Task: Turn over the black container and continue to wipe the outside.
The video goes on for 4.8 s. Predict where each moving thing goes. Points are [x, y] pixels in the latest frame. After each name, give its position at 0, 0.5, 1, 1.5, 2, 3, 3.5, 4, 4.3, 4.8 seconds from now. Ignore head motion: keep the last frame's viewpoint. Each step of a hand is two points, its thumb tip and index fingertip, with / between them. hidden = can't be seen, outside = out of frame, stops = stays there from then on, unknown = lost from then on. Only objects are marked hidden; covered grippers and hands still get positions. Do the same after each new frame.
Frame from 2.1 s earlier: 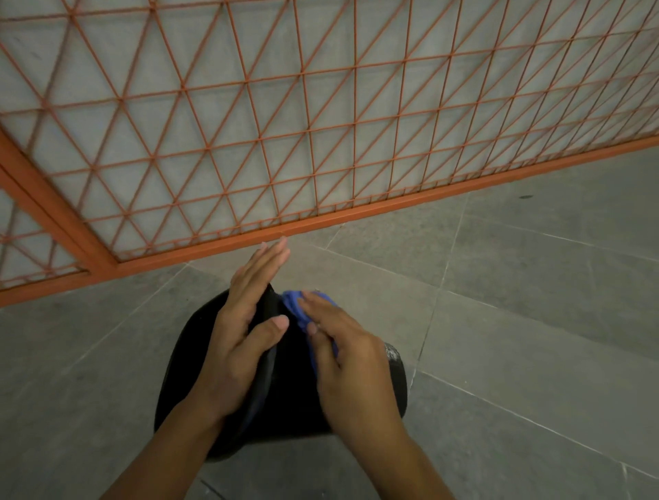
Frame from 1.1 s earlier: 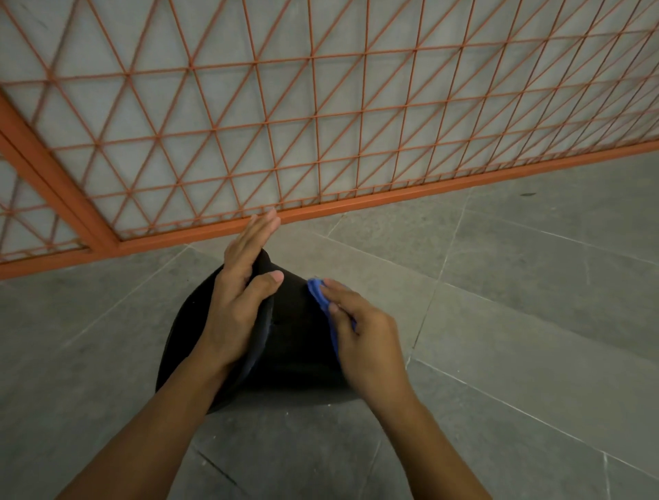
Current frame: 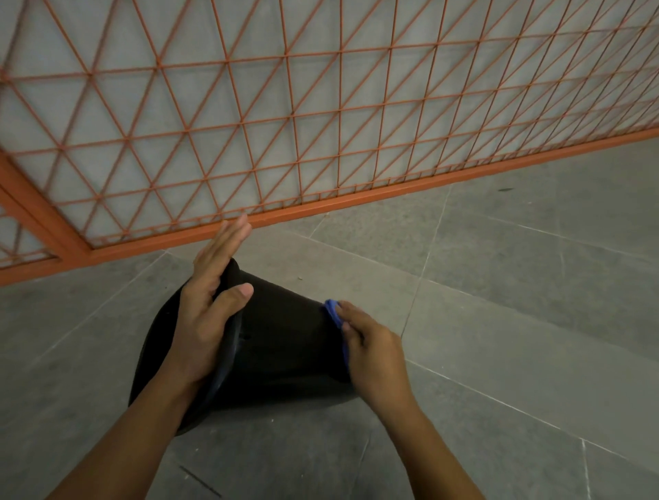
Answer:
black plastic bin: [253, 346] [255, 359] [255, 358] [264, 362] [280, 362] [273, 350] stops
blue cloth: [337, 322] [388, 365] [371, 379] [369, 406] [342, 435] [320, 363] [306, 406] [312, 366] [313, 374] [331, 366]
left hand: [255, 283]/[254, 227] [238, 273]/[204, 230] [235, 275]/[199, 241] [286, 300]/[240, 241] [307, 304]/[279, 242] [299, 303]/[281, 237] [295, 307]/[279, 239] [291, 310]/[280, 241] [287, 308]/[274, 244] [282, 277]/[265, 227]
right hand: [345, 319]/[335, 299] [387, 335]/[378, 344] [385, 346]/[375, 336] [381, 386]/[386, 368] [348, 410]/[372, 388] [319, 380]/[310, 335] [305, 423]/[304, 365] [321, 385]/[317, 338] [315, 391]/[314, 345] [334, 379]/[330, 337]

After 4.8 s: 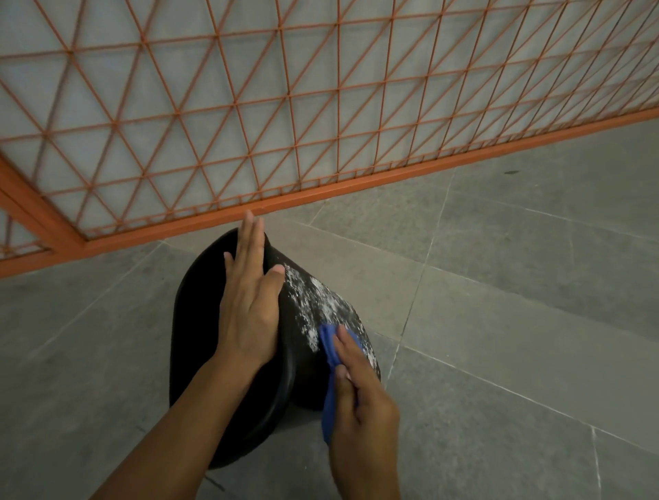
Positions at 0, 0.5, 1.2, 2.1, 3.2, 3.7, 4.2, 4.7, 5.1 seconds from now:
blue cloth: [333, 359] [315, 385] [332, 366] [342, 386] [364, 393] [379, 390] [368, 362] [363, 366] [357, 355]
left hand: [279, 266]/[260, 213] [274, 270]/[262, 214] [267, 268]/[261, 215] [267, 269]/[264, 215] [276, 269]/[273, 216] [273, 268]/[272, 213] [279, 270]/[280, 215] stops
right hand: [337, 372]/[331, 329] [314, 396]/[321, 350] [333, 374]/[345, 329] [342, 387]/[349, 351] [378, 374]/[372, 351] [387, 355]/[372, 351] [372, 368]/[363, 350] [370, 360]/[362, 338] [366, 350]/[357, 326]

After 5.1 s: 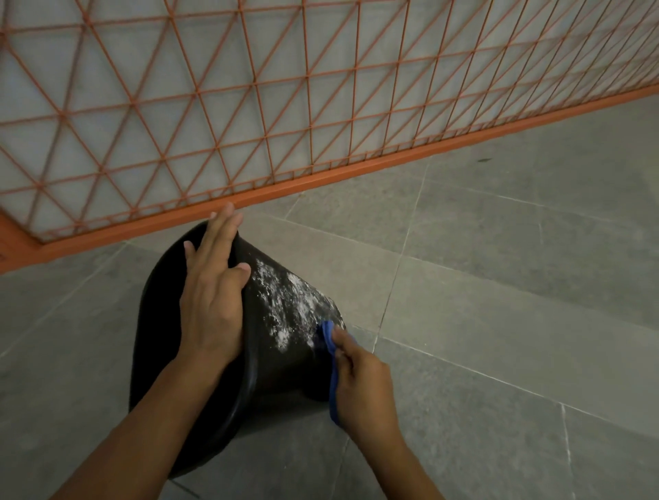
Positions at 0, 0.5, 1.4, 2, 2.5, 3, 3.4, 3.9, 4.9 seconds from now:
blue cloth: [332, 350] [305, 370] [307, 341] [287, 339] [264, 354] [272, 321] [275, 324] [259, 344] [273, 336]
left hand: [242, 268]/[242, 210] [229, 270]/[230, 213] [242, 268]/[247, 212] [232, 274]/[235, 214] [233, 271]/[236, 215] [242, 264]/[247, 212] [247, 263]/[254, 211] [232, 270]/[243, 216] [248, 268]/[259, 215]
right hand: [340, 345]/[331, 321] [309, 363]/[295, 333] [307, 347]/[298, 314] [292, 345]/[281, 309] [265, 362]/[245, 320] [278, 334]/[264, 297] [278, 338]/[265, 298] [263, 356]/[248, 311] [257, 344]/[255, 300]

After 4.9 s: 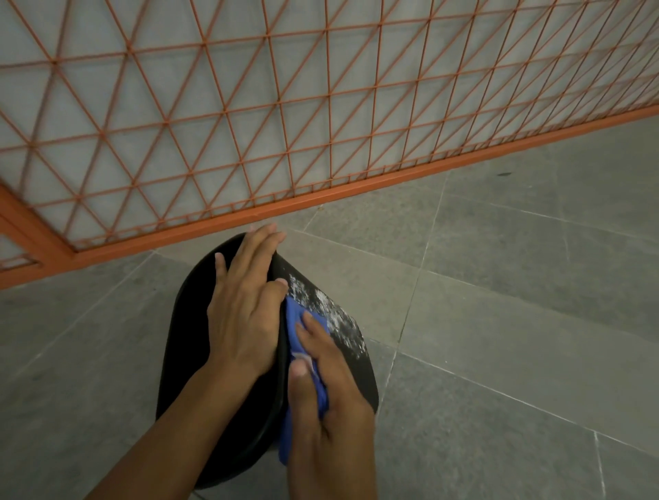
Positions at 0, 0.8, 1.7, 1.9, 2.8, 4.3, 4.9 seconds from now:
blue cloth: [301, 348] [295, 345] [322, 344] [328, 329] [329, 357] [351, 340] [361, 346]
left hand: [275, 280]/[285, 228] [264, 281]/[276, 232] [277, 287]/[278, 220] [271, 284]/[267, 217] [265, 281]/[260, 222] [261, 283]/[262, 227] [259, 284]/[265, 226]
right hand: [286, 357]/[283, 312] [294, 354]/[284, 319] [309, 360]/[311, 322] [322, 334]/[324, 303] [331, 356]/[328, 330] [356, 340]/[347, 336] [363, 349]/[357, 344]

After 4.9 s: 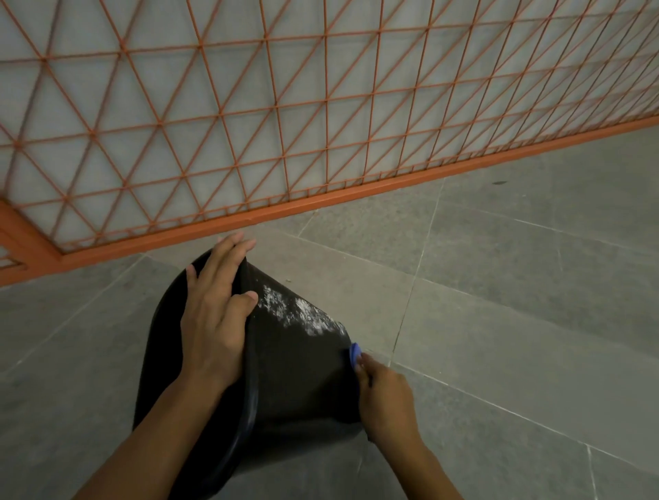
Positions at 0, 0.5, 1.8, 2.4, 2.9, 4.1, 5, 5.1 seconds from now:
blue cloth: [355, 357] [318, 362] [288, 306] [287, 306] [279, 273] [286, 354] [297, 311] [275, 310]
left hand: [252, 296]/[259, 235] [259, 295]/[266, 237] [257, 281]/[267, 227] [266, 274]/[256, 220] [258, 264]/[248, 220] [258, 262]/[255, 218] [247, 273]/[248, 226] [247, 274]/[249, 226]
right hand: [357, 360]/[351, 355] [310, 371]/[306, 338] [289, 313]/[283, 285] [283, 312]/[272, 282] [287, 273]/[272, 265] [288, 377]/[271, 340] [297, 320]/[292, 295] [278, 318]/[271, 289]

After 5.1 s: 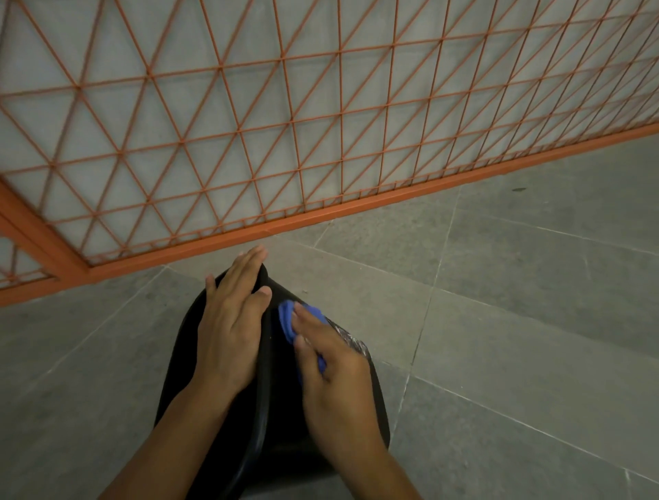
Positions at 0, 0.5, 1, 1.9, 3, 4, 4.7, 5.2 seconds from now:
black plastic bin: [270, 388] [273, 385] [272, 388] [277, 391] [274, 390] [274, 392] [280, 392] [284, 389]
blue cloth: [292, 324] [299, 337] [320, 313] [337, 327] [285, 285] [332, 318] [368, 352] [377, 352]
left hand: [265, 288]/[267, 240] [277, 287]/[278, 238] [270, 284]/[272, 239] [276, 286]/[274, 236] [275, 287]/[278, 236] [262, 291]/[267, 243] [273, 286]/[278, 240] [285, 283]/[288, 236]
right hand: [295, 332]/[289, 302] [300, 348]/[296, 302] [328, 325]/[320, 297] [340, 337]/[334, 311] [296, 293]/[279, 271] [343, 327]/[330, 309] [375, 361]/[367, 342] [384, 359]/[372, 354]

